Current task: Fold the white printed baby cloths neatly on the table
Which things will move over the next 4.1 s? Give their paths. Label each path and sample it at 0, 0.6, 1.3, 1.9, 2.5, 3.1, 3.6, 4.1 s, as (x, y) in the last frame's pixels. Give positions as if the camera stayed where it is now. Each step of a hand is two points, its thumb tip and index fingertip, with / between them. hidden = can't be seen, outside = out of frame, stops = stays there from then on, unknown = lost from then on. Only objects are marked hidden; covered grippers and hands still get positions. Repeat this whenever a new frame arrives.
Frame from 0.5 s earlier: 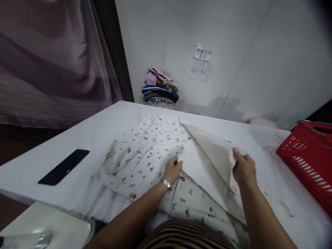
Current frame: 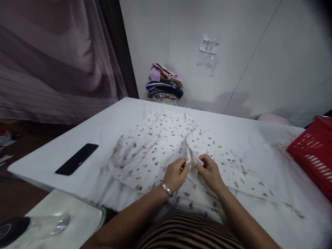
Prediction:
white printed baby cloth: (179, 156) (183, 158) (183, 158) (179, 157) (183, 165) (183, 163) (182, 165) (182, 171)
left hand: (189, 164)/(187, 168) (196, 170)/(197, 171) (197, 173)/(201, 170) (203, 170)/(210, 164) (202, 138)/(207, 131) (195, 131)/(198, 128) (194, 132)/(196, 131) (195, 137)/(193, 137)
right hand: (195, 163)/(199, 165) (200, 167)/(196, 164) (201, 170)/(197, 163) (217, 162)/(213, 158) (261, 145)/(256, 141) (320, 154)/(317, 147) (326, 167)/(320, 157) outside

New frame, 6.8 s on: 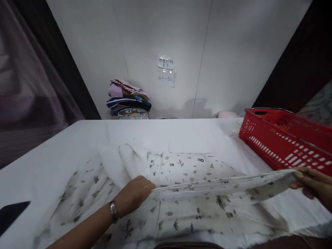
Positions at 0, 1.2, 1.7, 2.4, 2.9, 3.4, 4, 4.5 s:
white printed baby cloth: (163, 194) (186, 166) (187, 169) (157, 81) (177, 150) (178, 161) (178, 163) (173, 165)
left hand: (152, 192)/(151, 197) (170, 197)/(174, 197) (151, 185)/(150, 193) (128, 33)/(117, 29) (154, 177)/(158, 180) (154, 199)/(162, 196) (156, 198)/(162, 198) (156, 200)/(159, 196)
right hand: (294, 176)/(293, 175) (280, 156)/(280, 154) (275, 182)/(276, 183) (267, 63)/(270, 60) (253, 162)/(252, 162) (272, 195)/(266, 189) (214, 203)/(207, 192) unknown

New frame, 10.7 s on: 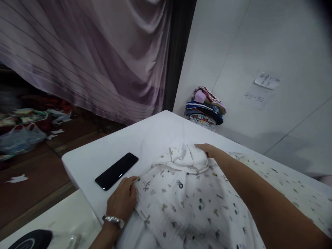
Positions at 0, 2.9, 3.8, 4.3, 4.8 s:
white printed baby cloth: (213, 197) (203, 177) (216, 181) (224, 182) (223, 181)
left hand: (132, 185)/(137, 178) (126, 183)/(127, 175) (115, 182)/(111, 177) (112, 191)/(117, 184) (161, 146)/(162, 149)

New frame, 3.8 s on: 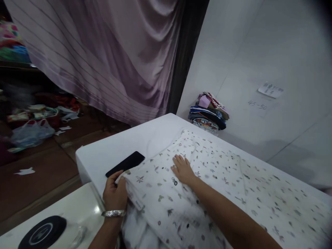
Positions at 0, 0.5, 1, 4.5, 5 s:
white printed baby cloth: (218, 183) (225, 184) (223, 184) (215, 182) (215, 182)
left hand: (125, 176)/(121, 172) (122, 184)/(126, 178) (167, 146)/(168, 149) unknown
right hand: (173, 166)/(173, 157) (197, 188)/(198, 174) (204, 191)/(204, 178) outside (328, 212)/outside

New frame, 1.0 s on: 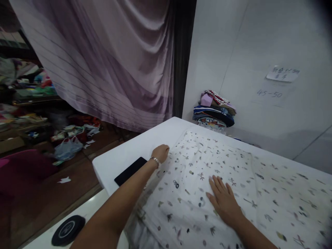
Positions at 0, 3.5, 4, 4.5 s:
white printed baby cloth: (236, 187) (227, 184) stops
right hand: (208, 195)/(209, 180) outside outside outside

